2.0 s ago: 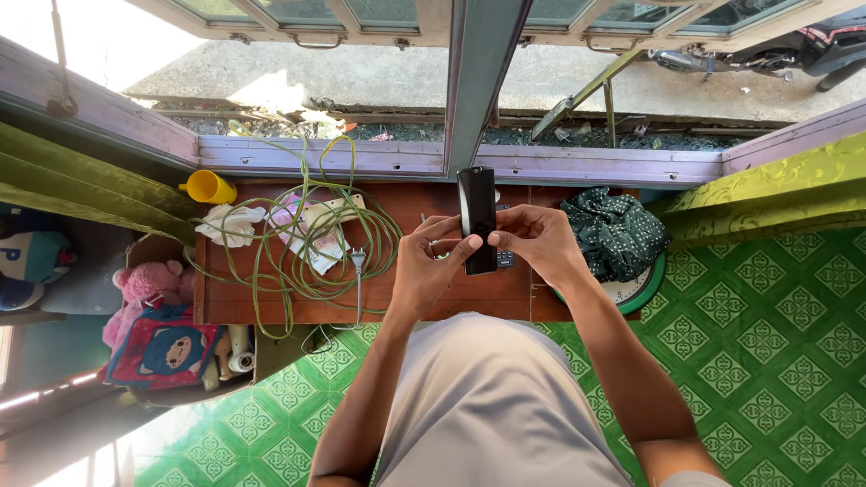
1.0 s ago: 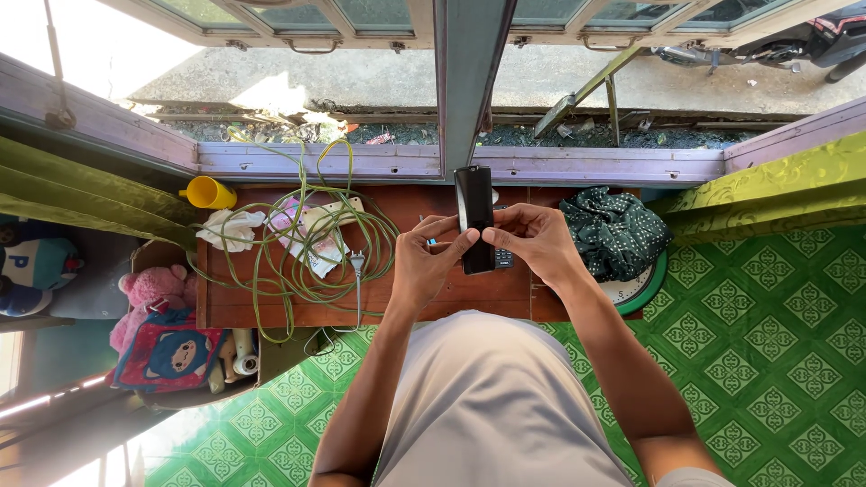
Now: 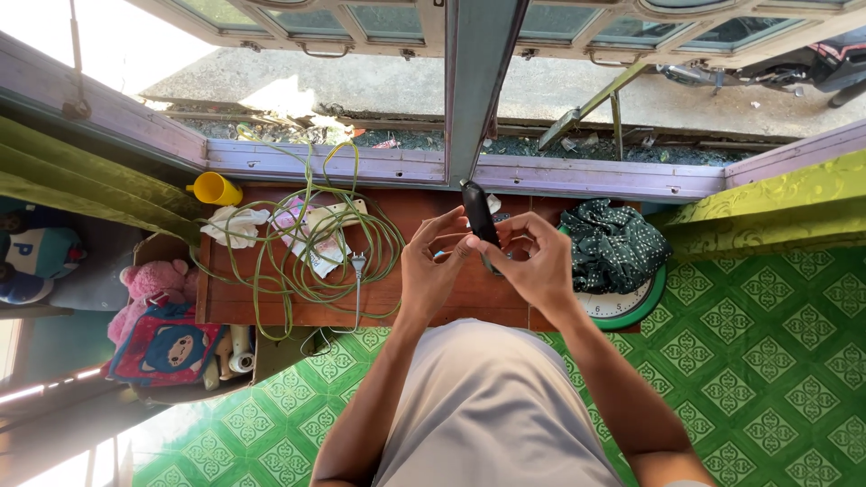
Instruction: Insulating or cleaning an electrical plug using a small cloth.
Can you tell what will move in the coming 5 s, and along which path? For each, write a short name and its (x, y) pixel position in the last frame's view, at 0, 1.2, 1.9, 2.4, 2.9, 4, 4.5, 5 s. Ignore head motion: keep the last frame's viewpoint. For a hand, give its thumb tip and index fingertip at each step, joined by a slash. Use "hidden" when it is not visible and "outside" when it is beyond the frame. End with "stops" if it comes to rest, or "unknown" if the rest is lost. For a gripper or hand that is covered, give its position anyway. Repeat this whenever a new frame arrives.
black remote with coloured buttons: (482, 223) (530, 254) (516, 260) (513, 249) (509, 237) (423, 267) stops
left hand: (475, 239)/(461, 207) (524, 248)/(523, 223) (542, 230)/(501, 192) (581, 267)/(552, 207) (447, 299)/(456, 295) (423, 308)/(413, 273) (425, 305)/(412, 271) (430, 310)/(417, 271)
right hand: (479, 247)/(495, 229) (569, 222)/(566, 140) (529, 252)/(500, 241) (546, 238)/(507, 222) (535, 224)/(498, 208) (461, 267)/(454, 263) (419, 289)/(438, 270) (414, 285)/(442, 260)

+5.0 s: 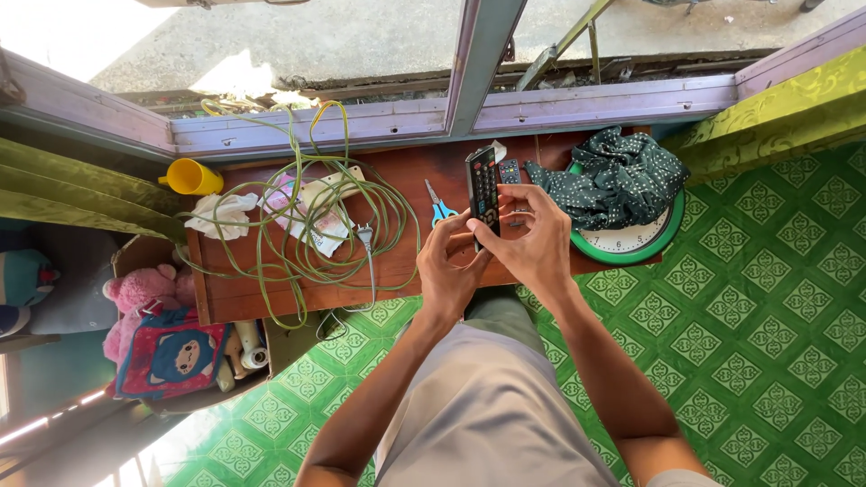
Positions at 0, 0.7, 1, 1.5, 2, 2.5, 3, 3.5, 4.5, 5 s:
black remote with coloured buttons: (483, 198) (527, 170) (544, 164) (566, 170) (546, 171) (541, 168) (537, 167) stops
left hand: (492, 249)/(472, 208) (447, 269)/(428, 222) (439, 268)/(422, 214) (437, 261)/(425, 209) (432, 247)/(426, 212) (432, 250)/(426, 214) (432, 250)/(426, 213) (432, 251)/(427, 212) (434, 252)/(428, 214) (446, 256)/(435, 216)
right hand: (475, 221)/(499, 190) (515, 187)/(539, 164) (533, 180)/(556, 161) (555, 181)/(578, 168) (535, 189)/(559, 174) (531, 184)/(553, 167) (525, 184)/(550, 164) (527, 199)/(523, 166) (518, 201)/(515, 171) (515, 183)/(512, 174)

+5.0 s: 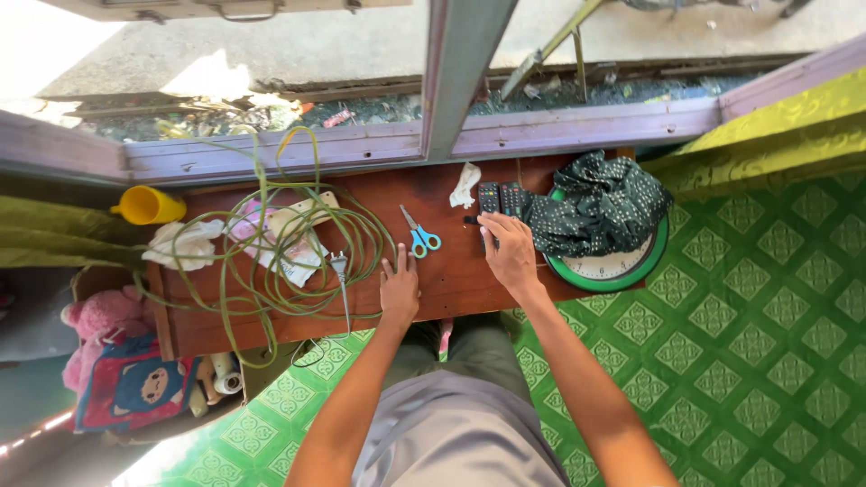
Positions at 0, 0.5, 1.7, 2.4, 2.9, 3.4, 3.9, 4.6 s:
grey electrical plug with cord: (338, 264) (338, 264) (338, 264) (338, 264) (338, 264) (348, 254) (340, 255) (418, 173)
left hand: (418, 292)/(407, 252) (443, 258)/(435, 249) (692, 453)/(676, 444) (333, 283)/(324, 272) (358, 283)/(346, 276) (366, 286)/(354, 282) (338, 286)/(337, 281) (352, 302)/(354, 297)
right hand: (485, 230)/(481, 220) (469, 225)/(470, 221) (441, 224)/(432, 210) (379, 212)/(368, 185) (363, 235)/(360, 218) (357, 262)/(357, 251) (354, 256)/(355, 246) (430, 180)/(424, 172)

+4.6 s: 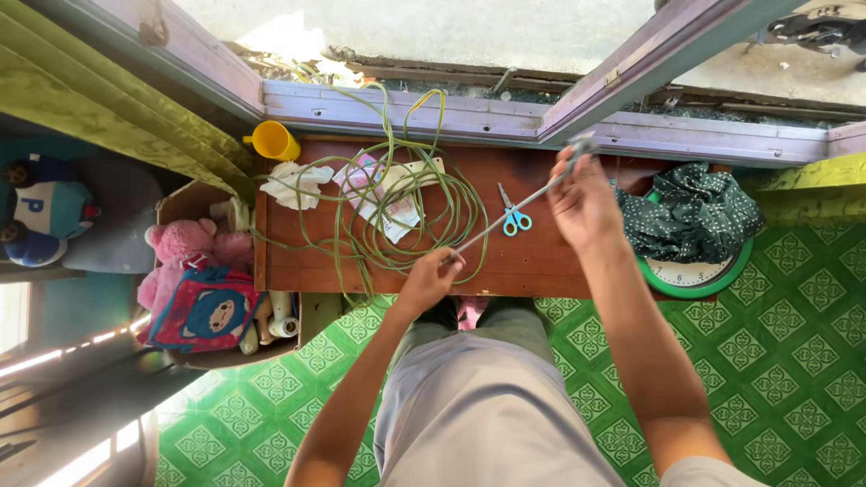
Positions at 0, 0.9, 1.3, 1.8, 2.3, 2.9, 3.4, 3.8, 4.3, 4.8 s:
grey electrical plug with cord: (579, 147) (561, 178) (555, 121) (533, 166) (529, 174) (486, 173) (515, 151) (521, 180) (586, 194) (619, 209)
left hand: (462, 265)/(463, 261) (541, 186)/(522, 168) (505, 233)/(496, 231) (437, 250)/(431, 239) (447, 170)/(446, 143) (448, 165)/(444, 150) (402, 210)/(399, 202) (377, 162)/(389, 169) (327, 192)/(327, 191) (402, 180)/(387, 153)
right hand: (586, 157)/(578, 149) (542, 191)/(548, 163) (548, 133)/(556, 113) (532, 175)/(520, 160) (510, 182)/(511, 156) (470, 184)/(480, 159) (489, 151)/(503, 145) (506, 186)/(508, 174) (569, 196)/(574, 190) (597, 214)/(601, 195)

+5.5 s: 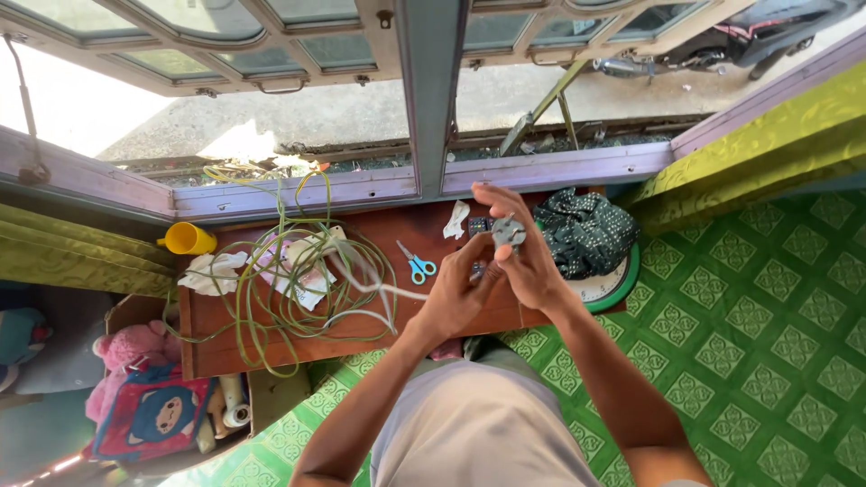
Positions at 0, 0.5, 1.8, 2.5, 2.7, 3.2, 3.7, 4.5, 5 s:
grey electrical plug with cord: (507, 234) (546, 224) (566, 234) (592, 162) (559, 175) (500, 228) (480, 226) (427, 210) (427, 210)
left hand: (503, 261)/(501, 242) (539, 239)/(541, 229) (541, 239)/(539, 222) (475, 262)/(467, 249) (433, 256)/(430, 258) (455, 276)/(452, 276) (414, 275)/(412, 274) (230, 283)/(234, 281) (233, 282)/(222, 276)
right hand: (501, 254)/(482, 192) (587, 231)/(553, 198) (588, 229)/(583, 220) (604, 156)/(600, 156) (561, 175)/(556, 177) (509, 228)/(504, 228) (470, 233)/(482, 210) (281, 251)/(273, 243) (220, 266)/(213, 258)

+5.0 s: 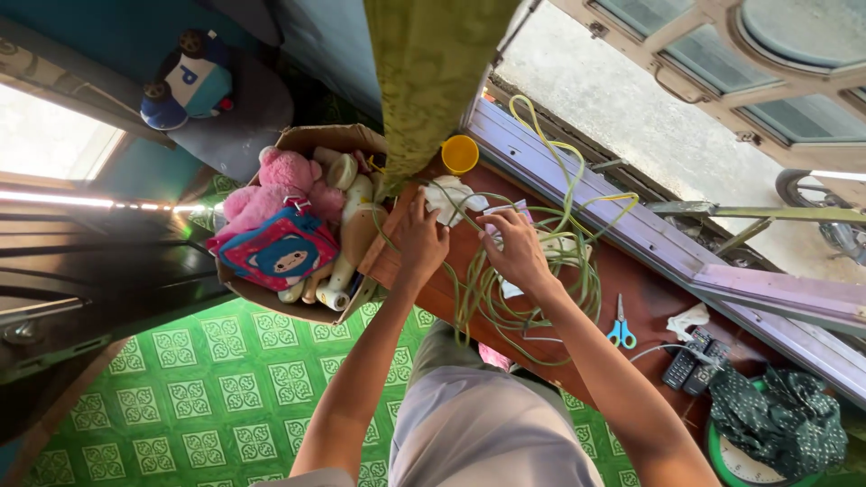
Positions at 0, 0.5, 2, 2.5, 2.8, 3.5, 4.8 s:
small white cloth: (449, 198) (451, 199) outside outside outside outside outside
left hand: (444, 227)/(438, 211) (437, 219)/(436, 210) outside outside outside/(769, 486) outside/(818, 454) outside
right hand: (482, 234)/(481, 219) (479, 235)/(478, 221) outside outside outside outside outside

